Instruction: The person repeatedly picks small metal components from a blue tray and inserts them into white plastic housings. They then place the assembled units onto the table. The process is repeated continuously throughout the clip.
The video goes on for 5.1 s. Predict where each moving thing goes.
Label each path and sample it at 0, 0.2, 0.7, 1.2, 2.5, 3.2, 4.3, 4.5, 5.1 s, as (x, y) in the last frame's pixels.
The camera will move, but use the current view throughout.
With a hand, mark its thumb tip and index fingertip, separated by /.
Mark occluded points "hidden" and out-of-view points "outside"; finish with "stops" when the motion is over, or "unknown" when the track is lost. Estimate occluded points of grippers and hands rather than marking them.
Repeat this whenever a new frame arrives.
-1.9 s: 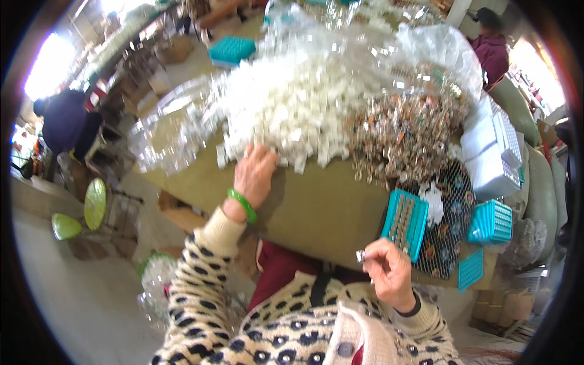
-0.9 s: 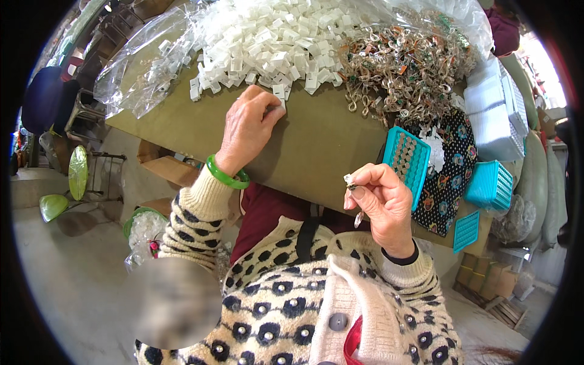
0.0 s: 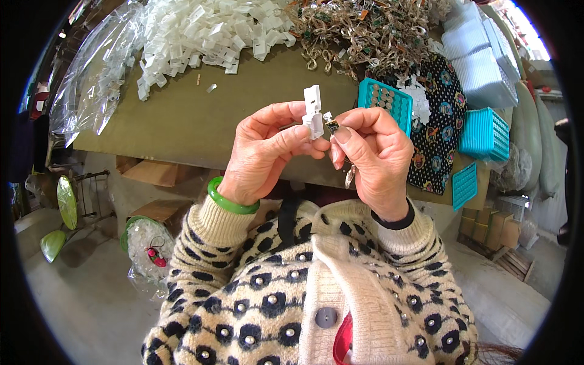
white hinged plastic housing: (313, 112) (316, 113) (318, 110) (309, 111) (304, 117) (297, 114) (297, 120) stops
small circuit module with coiled wire: (331, 123) (335, 125) (323, 130) (315, 123) (308, 127) (305, 125) (305, 132) (301, 130) (299, 130)
left hand: (300, 130)/(309, 104) (306, 134)/(311, 108) (315, 139)/(308, 112) (308, 128)/(303, 114) (305, 135)/(293, 120) (298, 128)/(294, 120) (291, 130)/(295, 123) (288, 127)/(289, 120) (292, 129)/(293, 118)
right hand: (339, 132)/(339, 125) (344, 131)/(348, 127) (331, 140)/(332, 134) (324, 144)/(331, 140) (327, 147)/(331, 145) (328, 139)/(332, 140) (325, 137)/(326, 138) (324, 138)/(325, 139) (321, 142)/(312, 146)

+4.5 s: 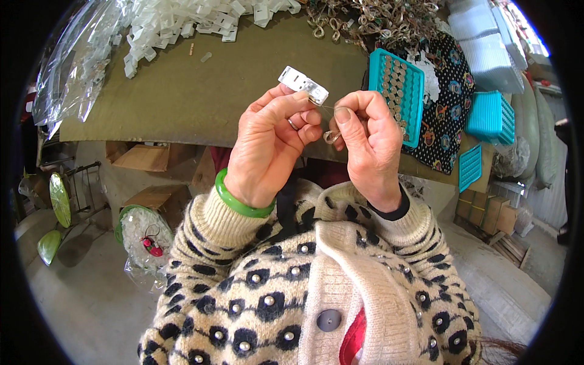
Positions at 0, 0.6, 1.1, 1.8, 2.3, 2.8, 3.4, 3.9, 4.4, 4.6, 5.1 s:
white hinged plastic housing: (304, 86) (303, 86) (303, 87) (299, 92) (304, 90) (331, 127) (361, 112) (362, 108) (369, 119) (366, 118) (358, 113)
small circuit module with coiled wire: (311, 99) (309, 99) (312, 99) (307, 104) (309, 106) (328, 134) (357, 120) (355, 118) (362, 129) (361, 130) (354, 119)
silver button cell battery: hidden hidden hidden hidden hidden hidden (393, 116) (387, 124) (378, 127) (369, 131) (368, 127)
left hand: (297, 96)/(297, 88) (302, 98)/(301, 86) (308, 104)/(285, 84) (297, 102)/(295, 93) (302, 104)/(303, 87) (332, 139)/(335, 127) (356, 127)/(362, 106) (362, 133)/(360, 107) (365, 142)/(362, 116) (363, 140)/(360, 118) (354, 121)/(356, 114)
right hand: (337, 108)/(338, 109) (334, 112)/(323, 117) (330, 113)/(334, 115) (327, 113)/(329, 117) (326, 137)/(328, 125) (402, 137)/(411, 130) (402, 129)/(402, 119) (394, 130)/(401, 122) (383, 134)/(388, 125) (377, 135)/(381, 129) (402, 135)/(407, 125)

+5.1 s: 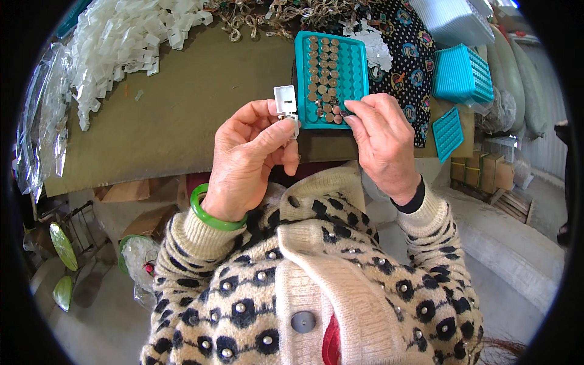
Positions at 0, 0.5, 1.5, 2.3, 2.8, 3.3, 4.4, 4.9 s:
white hinged plastic housing: (287, 109) (295, 105) (304, 117) (294, 122) (289, 135) (276, 143) (284, 130) (289, 133)
small circuit module with coiled wire: (284, 118) (292, 117) (297, 132) (283, 130) (278, 132) hidden hidden hidden
silver button cell battery: (300, 123) (299, 119) hidden (291, 142) hidden hidden hidden hidden
silver button cell battery: (344, 113) (342, 116) (304, 135) (291, 131) hidden hidden hidden hidden
small white plastic tab: hidden hidden hidden hidden hidden hidden (372, 89) (299, 129)
left hand: (283, 120)/(287, 110) (283, 119)/(293, 101) (288, 139)/(289, 119) (272, 132)/(282, 113) (267, 136)/(275, 125) (256, 129)/(264, 123) (267, 134)/(276, 111) (268, 128)/(284, 110)
right hand: (351, 118)/(352, 107) (347, 118)/(353, 114) (307, 138)/(315, 119) (305, 110)/(298, 92) (280, 145)/(273, 124) (285, 157)/(280, 121) (379, 92)/(383, 93) (308, 126)/(312, 123)

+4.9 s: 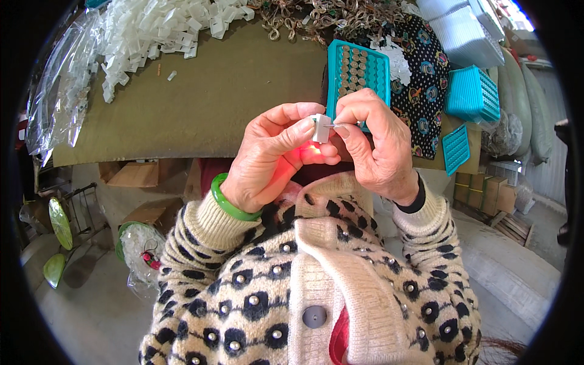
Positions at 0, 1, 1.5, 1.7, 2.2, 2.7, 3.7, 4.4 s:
white hinged plastic housing: (320, 129) (312, 127) (306, 126) (295, 109) (294, 118) (293, 117) (196, 130) (236, 95)
small circuit module with coiled wire: hidden hidden hidden hidden outside (318, 3) (338, 21) (274, 67)
small white plastic tab: (330, 126) (320, 123) (311, 124) hidden hidden hidden hidden hidden
left hand: (302, 121)/(317, 108) (297, 115)/(310, 107) (294, 114)/(307, 107) (280, 100)/(297, 92) (290, 105)/(295, 101) (290, 103)/(296, 98) (223, 113)/(208, 89) (263, 78)/(269, 57)
right hand: (338, 124)/(344, 121) (328, 122)/(329, 121) (324, 120)/(324, 117) (316, 57)/(315, 53) outside outside (391, 28)/(391, 30) (376, 77)/(377, 88)

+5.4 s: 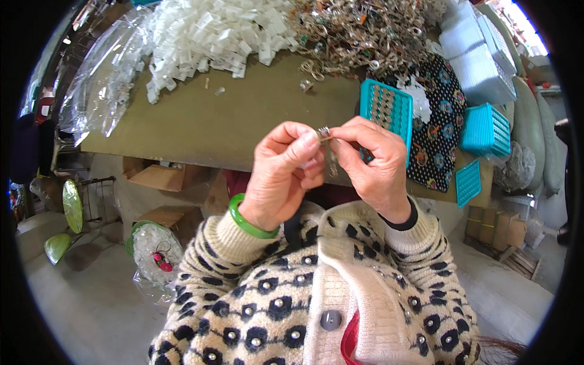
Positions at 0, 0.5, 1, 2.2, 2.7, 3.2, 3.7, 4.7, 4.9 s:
white hinged plastic housing: (292, 156) (297, 175) hidden hidden (274, 131) (298, 135) (299, 131) (297, 147) (287, 137)
small circuit module with coiled wire: (324, 134) (315, 157) (317, 151) (295, 138) (314, 121) (330, 131) (323, 123) (312, 126) (314, 133)
white hinged plastic housing: hidden hidden hidden (209, 81) (294, 110) (322, 118) (321, 114) (308, 112) (310, 119)
white hinged plastic housing: hidden hidden hidden (217, 100) (217, 86) stops
left hand: (309, 135)/(309, 138) (302, 146)/(301, 162) (158, 91)/(152, 89) (208, 96)/(207, 87) (281, 134)/(287, 108) (319, 143)/(315, 116) (323, 131)/(315, 114) (307, 123)/(306, 110) (306, 129)/(303, 108)
right hand: (335, 142)/(331, 135) (340, 160)/(341, 160) (324, 156)/(323, 150) (306, 140)/(303, 137) (324, 126)/(326, 122) (341, 135)/(340, 135) (348, 141)/(342, 135) (329, 136)/(332, 141) (327, 146)/(329, 153)

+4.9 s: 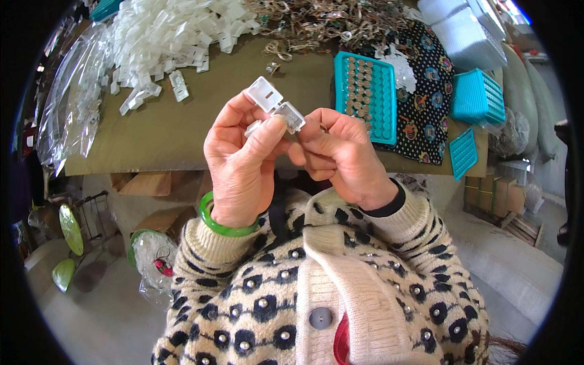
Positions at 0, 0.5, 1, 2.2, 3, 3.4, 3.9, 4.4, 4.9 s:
white hinged plastic housing: (254, 129) (280, 137) (295, 119) (302, 123) (302, 119) (299, 112) (299, 119) (298, 126) (299, 126)
small circuit module with coiled wire: (283, 120) (299, 132) (312, 119) (329, 114) (324, 113) (330, 104) (330, 108) (334, 120) (326, 118)
white hinged plastic housing: (276, 105) (303, 125) (318, 111) (334, 103) (326, 107) (334, 93) (334, 99) (341, 109) (335, 110)
silver button cell battery: hidden (367, 62) (377, 68) (337, 111) (337, 108) (337, 107) (338, 118) (336, 124) (334, 131)
silver button cell battery: hidden hidden hidden hidden hidden (361, 83) (344, 105) (341, 122) (334, 119)
left hand: (272, 116)/(268, 94) (301, 137)/(305, 124) (316, 125)/(316, 109) (336, 126)/(332, 104) (324, 114)/(323, 108) (319, 104)/(328, 90) (321, 114)/(325, 98) (324, 125)/(329, 108) (319, 123)/(321, 111)
right hand: (300, 132)/(304, 139) (371, 61)/(373, 56) (380, 71)/(381, 67) (351, 120)/(346, 107) (371, 83)/(369, 74) (365, 86)/(368, 81) (349, 109)/(355, 100) (348, 122)/(351, 112) (343, 103)/(335, 79)

